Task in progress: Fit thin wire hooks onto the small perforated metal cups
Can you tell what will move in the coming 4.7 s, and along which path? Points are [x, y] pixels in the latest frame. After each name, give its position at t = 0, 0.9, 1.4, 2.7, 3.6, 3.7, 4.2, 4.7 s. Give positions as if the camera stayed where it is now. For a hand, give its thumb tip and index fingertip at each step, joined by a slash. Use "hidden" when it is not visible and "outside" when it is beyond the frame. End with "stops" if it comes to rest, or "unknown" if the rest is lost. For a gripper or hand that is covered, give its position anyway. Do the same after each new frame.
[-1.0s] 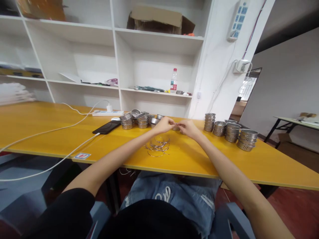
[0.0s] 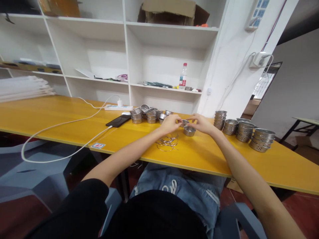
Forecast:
small perforated metal cup: [189, 130] [189, 130] [185, 128] [185, 126] stops
thin wire hook: [185, 120] [193, 124] [187, 122] [186, 120] [187, 122] stops
left hand: [181, 123]/[182, 124] [191, 135]/[189, 131] [189, 136]/[183, 125] [186, 133]/[186, 123] [186, 133]/[181, 124] stops
right hand: [186, 125]/[185, 122] [191, 121]/[191, 124] [186, 123]/[187, 123] [187, 121]/[187, 121] [189, 122]/[187, 124] [189, 123]/[189, 126] [187, 125]/[187, 128] [188, 127]/[184, 127]

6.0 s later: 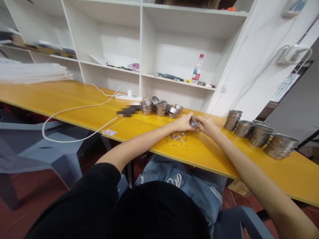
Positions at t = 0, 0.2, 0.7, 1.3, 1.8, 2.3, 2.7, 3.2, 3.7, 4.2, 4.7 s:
small perforated metal cup: [194, 122] [195, 123] [196, 124] [195, 122] [176, 118] [158, 115] stops
thin wire hook: hidden hidden hidden hidden hidden hidden hidden [180, 130] [202, 119] [203, 122] [198, 116]
left hand: [196, 130]/[193, 121] [196, 132]/[194, 120] [197, 134]/[197, 120] [193, 129]/[196, 117] [176, 122]/[172, 115] [161, 123]/[161, 116] [173, 117]/[170, 111] [180, 117]/[179, 117] [187, 125]/[195, 120] [194, 131]/[189, 123] [195, 133]/[195, 116]
right hand: [197, 122]/[193, 123] [197, 121]/[195, 122] [196, 122]/[193, 122] [193, 122]/[194, 127] [195, 122]/[194, 125] [183, 131]/[182, 132] [183, 133]/[179, 133] [182, 131]/[182, 134] [203, 121]/[204, 122] [202, 122]/[205, 121] [198, 116]/[199, 116]

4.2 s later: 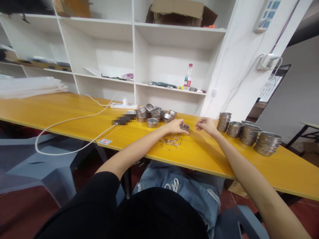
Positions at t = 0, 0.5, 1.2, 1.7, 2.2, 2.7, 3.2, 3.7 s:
thin wire hook: [196, 125] [191, 120] [189, 121] [188, 123] stops
left hand: [188, 134]/[183, 127] [189, 137]/[188, 120] stops
right hand: [195, 125]/[198, 124] [190, 120]/[192, 120] [190, 122]/[190, 122] [189, 123]/[190, 124] [188, 125]/[192, 128] stops

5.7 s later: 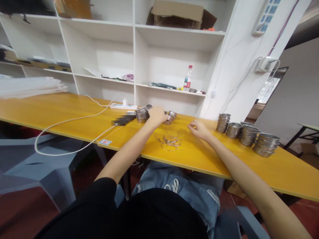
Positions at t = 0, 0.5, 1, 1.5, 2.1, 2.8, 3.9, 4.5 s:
small perforated metal cup: [225, 117] [225, 117] [225, 117] [224, 118] [218, 120] [213, 121] [192, 127] [192, 127]
small perforated metal cup: hidden hidden hidden hidden hidden hidden [215, 126] [201, 130]
left hand: [167, 117]/[161, 111] [158, 125]/[155, 117] [161, 119]/[154, 112] [180, 120]/[178, 119] [180, 121]/[179, 120] [179, 122]/[178, 120] [186, 129]/[186, 124] [187, 130]/[188, 124]
right hand: [188, 125]/[188, 129] [189, 129]/[187, 131] [212, 121]/[211, 119] [220, 124]/[220, 117] [218, 120]/[217, 121] [211, 122]/[212, 123] [217, 127]/[218, 123] [216, 122]/[216, 120]

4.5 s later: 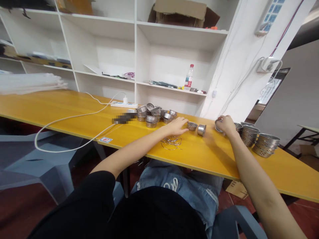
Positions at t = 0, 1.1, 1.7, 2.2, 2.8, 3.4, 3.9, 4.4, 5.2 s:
small perforated metal cup: [201, 129] [188, 132] [180, 125] stops
small perforated metal cup: [219, 125] [211, 126] [202, 127] [201, 131] stops
small perforated metal cup: hidden [221, 125] [221, 125] [218, 125] [223, 130] [228, 134] [228, 134] [216, 130] [193, 123]
left hand: [188, 129]/[189, 123] [187, 134]/[185, 134] [178, 125]/[179, 125] [184, 122]/[184, 123] [192, 125]/[193, 125] [189, 133]/[190, 133] [184, 136]/[187, 136] [185, 133]/[187, 133] [194, 129]/[188, 122]
right hand: [216, 122]/[217, 120] [208, 131]/[210, 130] [204, 128]/[204, 128] [219, 121]/[218, 120] [216, 121]/[221, 123] [217, 125]/[224, 130] [229, 130]/[229, 130] unknown

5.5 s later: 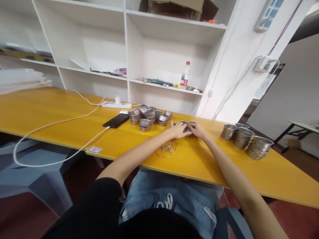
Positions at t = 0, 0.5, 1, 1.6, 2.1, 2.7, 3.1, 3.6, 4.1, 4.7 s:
thin wire hook: hidden hidden hidden hidden hidden hidden [165, 143] [170, 136] [190, 125] [201, 129]
left hand: [192, 135]/[188, 128] [186, 134]/[187, 127] [176, 120]/[178, 120] [177, 123]/[179, 123] [176, 124]/[178, 124] [176, 125]/[177, 124] [175, 125]/[177, 124] [176, 125]/[177, 124] [181, 130]/[180, 129] [196, 144]/[193, 139]
right hand: [187, 127]/[185, 130] [186, 125]/[185, 126] [173, 140]/[169, 142] [172, 140]/[171, 141] [173, 143]/[169, 141] [168, 143]/[168, 145] [169, 143]/[167, 146] [174, 138]/[172, 141] [189, 125]/[190, 126] [201, 127]/[202, 130]

